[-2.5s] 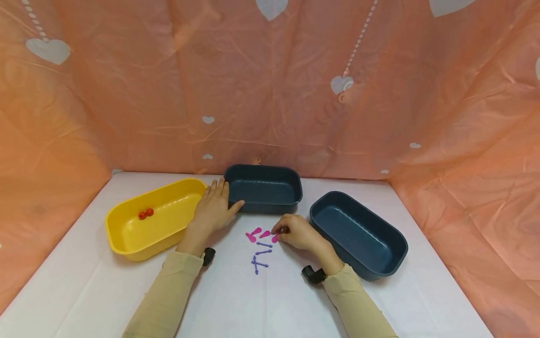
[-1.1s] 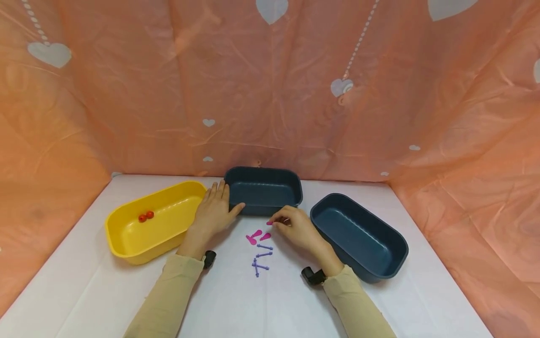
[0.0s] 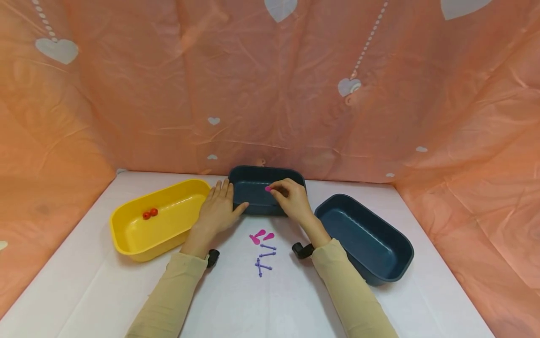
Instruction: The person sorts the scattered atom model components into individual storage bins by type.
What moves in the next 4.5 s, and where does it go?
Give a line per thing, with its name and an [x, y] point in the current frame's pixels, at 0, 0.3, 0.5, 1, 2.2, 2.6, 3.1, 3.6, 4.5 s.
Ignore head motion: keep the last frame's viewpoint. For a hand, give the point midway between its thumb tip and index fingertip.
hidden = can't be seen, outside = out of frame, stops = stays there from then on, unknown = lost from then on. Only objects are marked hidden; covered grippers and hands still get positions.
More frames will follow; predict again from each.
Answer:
pink teardrop-shaped model piece: [268, 189] [267, 185] [266, 185] [264, 187] [263, 200] stops
right hand: [267, 190] [265, 186] [265, 185] [263, 187] [261, 189] [263, 194] [265, 210] [262, 227] [264, 239]

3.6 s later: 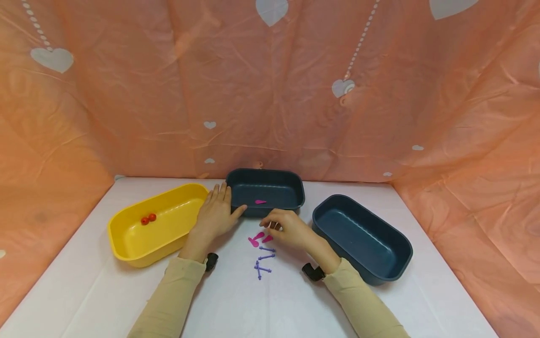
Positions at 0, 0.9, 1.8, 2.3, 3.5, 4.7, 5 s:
pink teardrop-shaped model piece: [267, 239] [266, 239] [266, 239] [265, 235] [263, 200] stops
right hand: [260, 228] [262, 241] [262, 242] [260, 239] [259, 200] [262, 188] [262, 189]

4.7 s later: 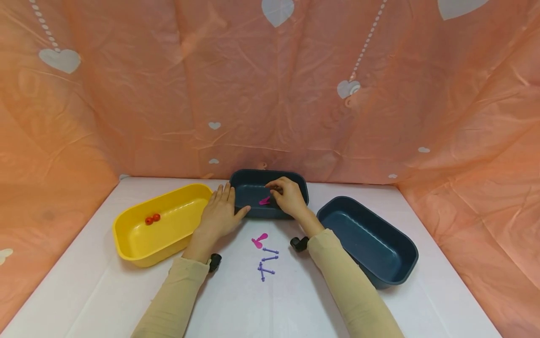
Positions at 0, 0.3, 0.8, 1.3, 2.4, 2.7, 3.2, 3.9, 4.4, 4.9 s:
pink teardrop-shaped model piece: [263, 237] [263, 237] [263, 237] [263, 237] [263, 237] [261, 238] [262, 240] [263, 241] [263, 236] [264, 218]
right hand: [266, 189] [265, 190] [264, 196] [260, 209] [257, 234] [257, 238] [259, 241] [259, 242] [258, 237] [259, 221]

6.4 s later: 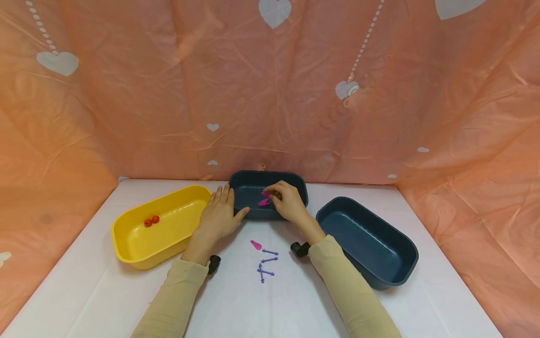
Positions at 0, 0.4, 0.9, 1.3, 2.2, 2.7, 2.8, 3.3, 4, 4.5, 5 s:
pink teardrop-shaped model piece: [266, 193] [268, 192] [266, 205] stops
right hand: [263, 193] [265, 191] [266, 193] [263, 196] [255, 216] [253, 230] [252, 233] [248, 241] [246, 244] stops

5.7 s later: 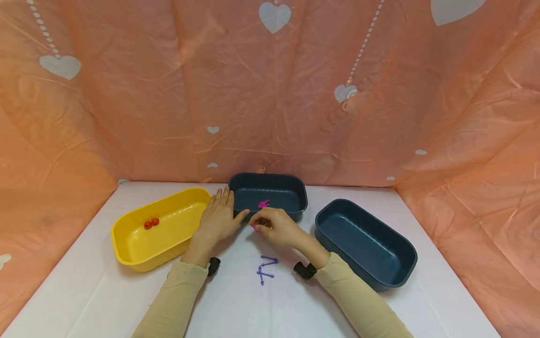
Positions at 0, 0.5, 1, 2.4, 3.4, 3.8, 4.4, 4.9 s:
pink teardrop-shaped model piece: [255, 227] [264, 206] [269, 197] [273, 205] stops
right hand: [249, 226] [258, 204] [264, 193] [275, 190] [337, 201] [371, 221] [392, 250] [393, 259]

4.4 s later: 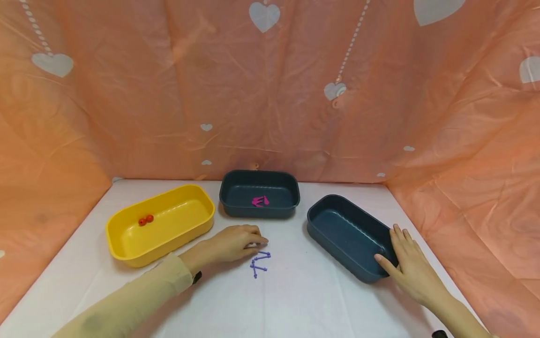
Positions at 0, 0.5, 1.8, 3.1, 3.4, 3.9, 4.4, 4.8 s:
purple bond stick: [262, 253] [263, 252] [267, 238] [326, 216] [333, 217] [340, 221] hidden hidden
left hand: [259, 249] [258, 253] [262, 240] [317, 217] [326, 217] [333, 219] [331, 218] [323, 213]

